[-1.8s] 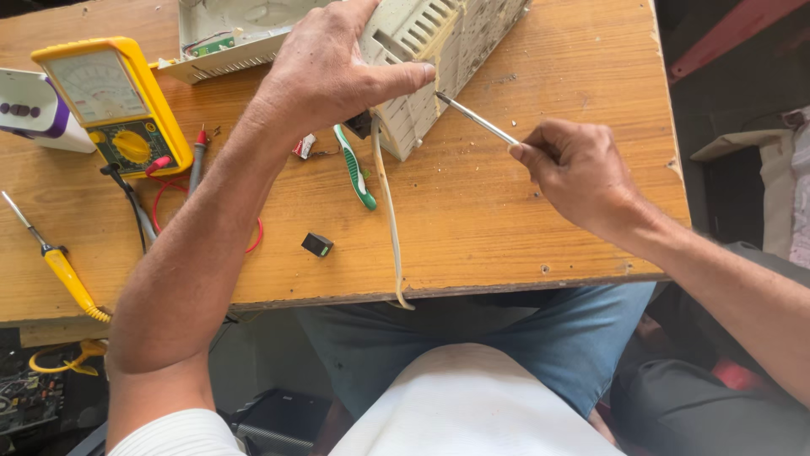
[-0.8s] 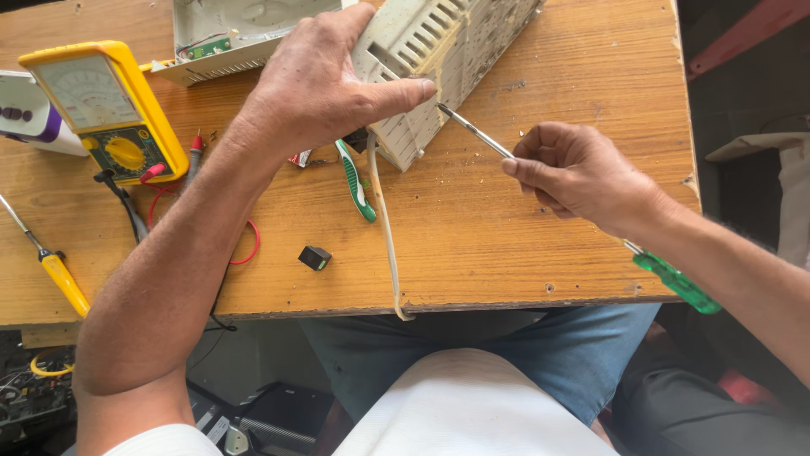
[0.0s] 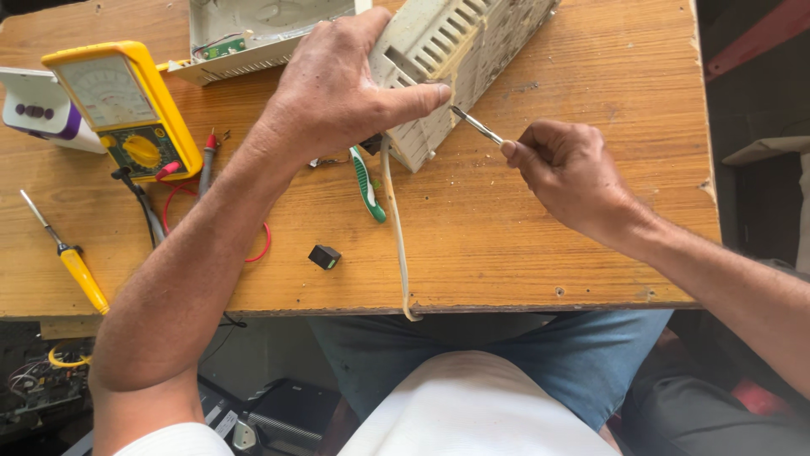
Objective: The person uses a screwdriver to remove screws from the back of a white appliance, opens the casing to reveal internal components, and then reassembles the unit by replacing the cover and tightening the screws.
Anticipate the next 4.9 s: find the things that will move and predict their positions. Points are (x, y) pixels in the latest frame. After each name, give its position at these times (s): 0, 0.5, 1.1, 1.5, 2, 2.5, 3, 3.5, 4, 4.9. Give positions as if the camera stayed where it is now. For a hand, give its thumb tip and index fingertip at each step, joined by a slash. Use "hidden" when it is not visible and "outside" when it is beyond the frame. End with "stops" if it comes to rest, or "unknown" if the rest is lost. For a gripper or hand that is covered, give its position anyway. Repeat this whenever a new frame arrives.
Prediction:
long green-handled screwdriver: (582, 205) (582, 195) (552, 224) (555, 224) (495, 292) (519, 243) (516, 238) (517, 239) (518, 236) (541, 225)
appliance base with transformer and cord: (454, 63) (451, 62) (450, 60) (447, 61) (441, 48) (440, 53) (432, 56) (432, 57) (432, 57) (438, 56)
left hand: (437, 101)/(408, 39) (432, 99)/(406, 40) (432, 93)/(407, 24) (425, 89)/(405, 26) (408, 74)/(389, 22) (413, 74)/(389, 20) (409, 77)/(380, 30) (408, 76)/(380, 28) (407, 75)/(380, 32) (423, 79)/(397, 22)
right hand: (508, 149)/(520, 172) (492, 142)/(499, 148) (475, 143)/(477, 155) (479, 125)/(473, 150) (499, 268)/(479, 259) (537, 297)/(533, 249) (532, 292)/(525, 246) (532, 291)/(526, 244) (534, 289)/(529, 240) (554, 249)/(532, 240)

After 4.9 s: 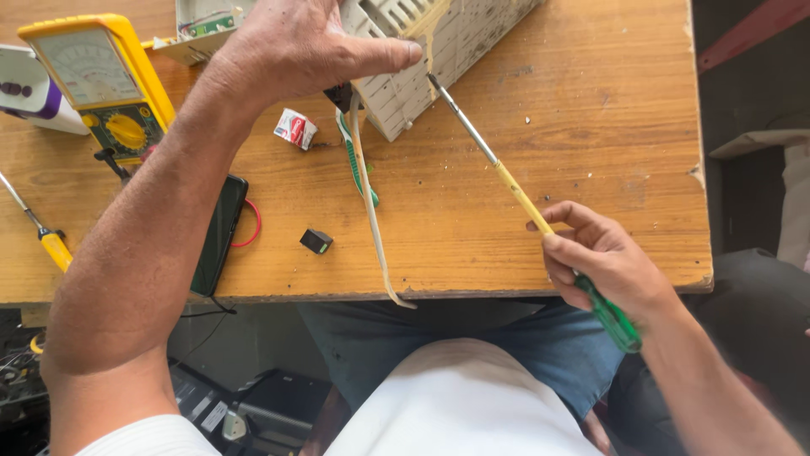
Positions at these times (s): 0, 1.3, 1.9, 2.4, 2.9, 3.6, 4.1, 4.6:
long green-handled screwdriver: (533, 213) (532, 202) (532, 204) (469, 258) (340, 181) (305, 165) stops
appliance base with transformer and cord: (433, 38) (439, 33) (438, 35) (439, 41) (448, 41) (448, 26) (448, 13) (529, 49)
green and white toothbrush: (351, 149) (351, 149) (351, 149) (351, 149) (302, 146) (287, 146) stops
left hand: (417, 62)/(391, 2) (420, 59)/outside (419, 58)/(388, 6) (428, 47)/(394, 50) (430, 53)/(404, 33) unknown
right hand: (546, 236)/(524, 227) (538, 192)/(535, 213) (534, 182)/(524, 210) (450, 232)/(448, 197) (320, 131)/(328, 109) (702, 158)/(730, 133) (710, 211)/(714, 205) (705, 185)/(722, 163)

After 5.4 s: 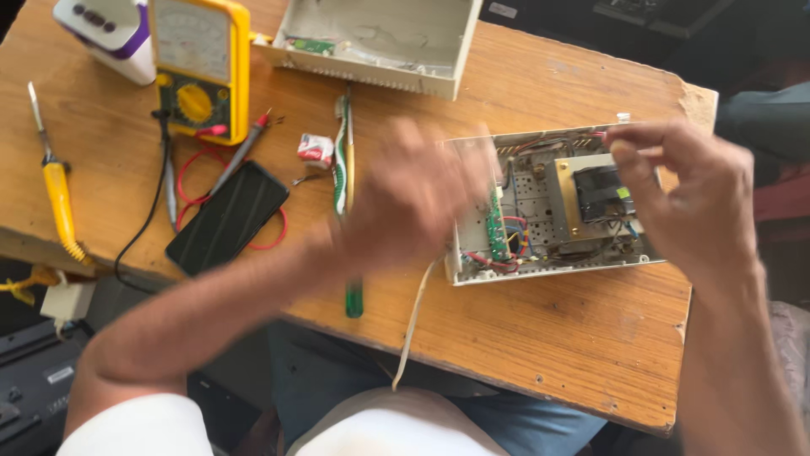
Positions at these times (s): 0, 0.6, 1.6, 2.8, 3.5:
cream appliance cover: (373, 32) (379, 52) (647, 136) (640, 104) (490, 61)
left hand: (458, 187)/(474, 165) (364, 73)/(368, 72) (488, 113)/(500, 84) (406, 112)/(435, 93) (195, 98)/(189, 79)
right hand: (624, 146)/(622, 136) (615, 129)/(616, 122) (736, 136)/(751, 133) (767, 117)/(738, 84) (635, 154)/(628, 119)

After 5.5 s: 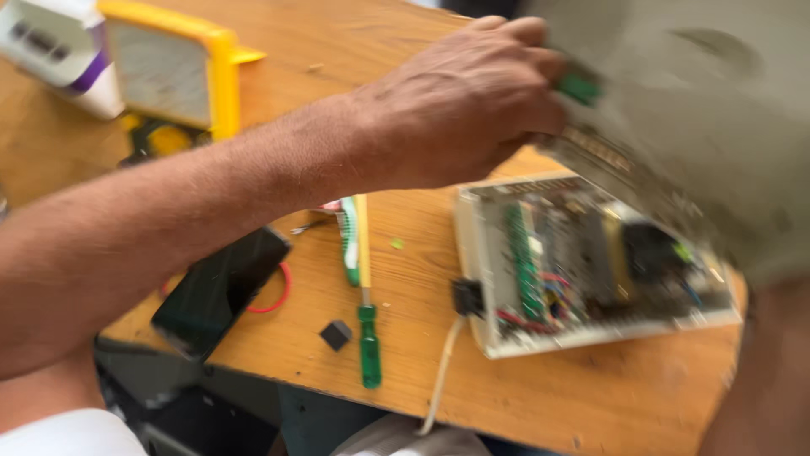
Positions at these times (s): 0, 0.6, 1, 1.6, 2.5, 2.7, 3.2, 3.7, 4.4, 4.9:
cream appliance cover: (690, 101) (643, 158) (624, 159) (600, 153) (603, 154) (603, 152) (612, 158) (644, 136) (667, 149) (623, 201)
left hand: (548, 134)/(549, 140) (506, 216)/(512, 215) (495, 218)/(500, 215) (491, 223)/(487, 216) (468, 240)/(489, 223) (474, 240)/(494, 224) (473, 232)/(486, 225) (475, 108)/(484, 89) (447, 122)/(453, 78) (472, 248)/(465, 134)
right hand: (801, 172)/(785, 181) (795, 196)/(758, 243) (774, 195)/(747, 223) (758, 191)/(727, 242) (765, 185)/(726, 241) (766, 180)/(733, 228) (776, 194)/(726, 215) outside (765, 152)/(789, 130) (707, 206)/(721, 181)

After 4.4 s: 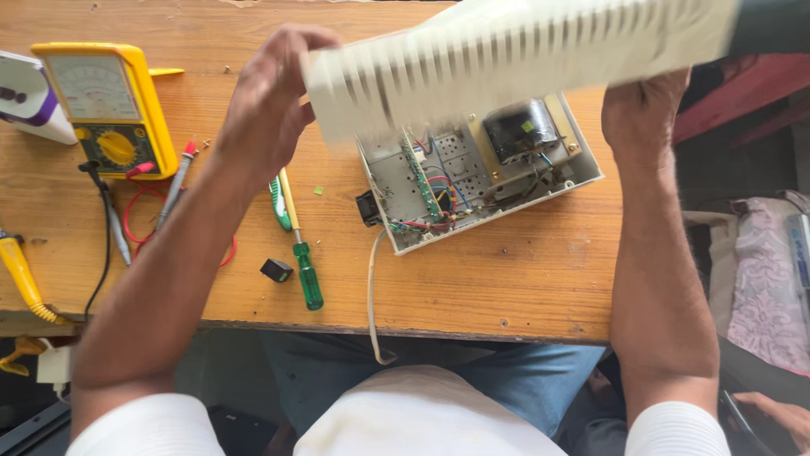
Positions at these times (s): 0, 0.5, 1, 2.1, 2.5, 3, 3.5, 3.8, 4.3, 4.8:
appliance base with transformer and cord: (477, 167) (477, 167) (477, 167) (477, 167) (477, 167) (477, 167) (477, 167) (477, 167) (485, 159) (498, 157)
cream appliance cover: (519, 57) (509, 117) (519, 125) (519, 116) (528, 98) (522, 107) (518, 113) (518, 114) (501, 128) (503, 131)
left hand: (308, 65)/(330, 44) (376, 176)/(354, 87) (404, 174)/(388, 92) (398, 94)/(411, 87) (397, 76)/(405, 65) (398, 80)/(407, 70) (396, 92)/(405, 87) (385, 96)/(400, 86) (451, 249)/(440, 162) (442, 244)/(411, 169)
right hand: (619, 45)/(630, 20) (603, 110)/(605, 84) (626, 133)/(622, 119) (689, 80)/(652, 102) (715, 56)/(673, 79) (695, 64)/(657, 91) (691, 70)/(656, 105) (684, 72)/(645, 94) (668, 100)/(628, 93) (657, 113)/(619, 106)

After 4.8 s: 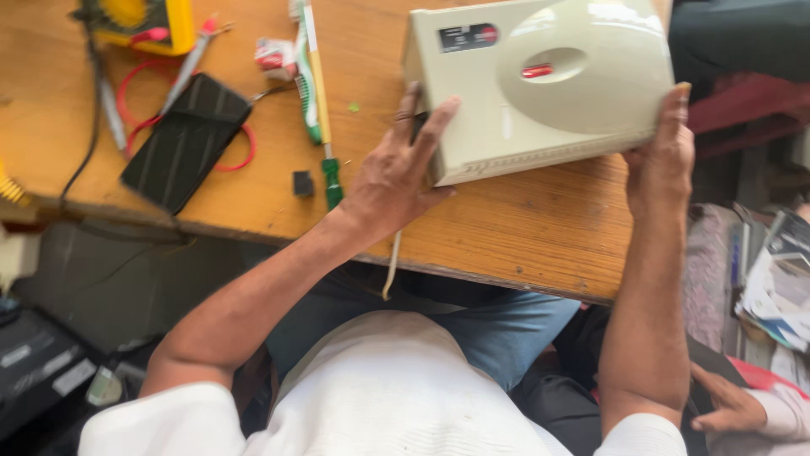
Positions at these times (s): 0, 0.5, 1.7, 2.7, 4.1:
appliance base with transformer and cord: (538, 111) (537, 106) (531, 134) stops
cream appliance cover: (544, 86) (551, 84) (539, 109) stops
small metal screw: (228, 27) (228, 27) (228, 27) (230, 24) outside
left hand: (453, 194)/(452, 106) (460, 191)/(466, 99) (244, 60)/(247, 61) (253, 39)/(250, 34) (230, 3)/(253, 9)
right hand: (686, 99)/(643, 89) (693, 111)/(659, 97) outside (223, 18)/(241, 22) outside

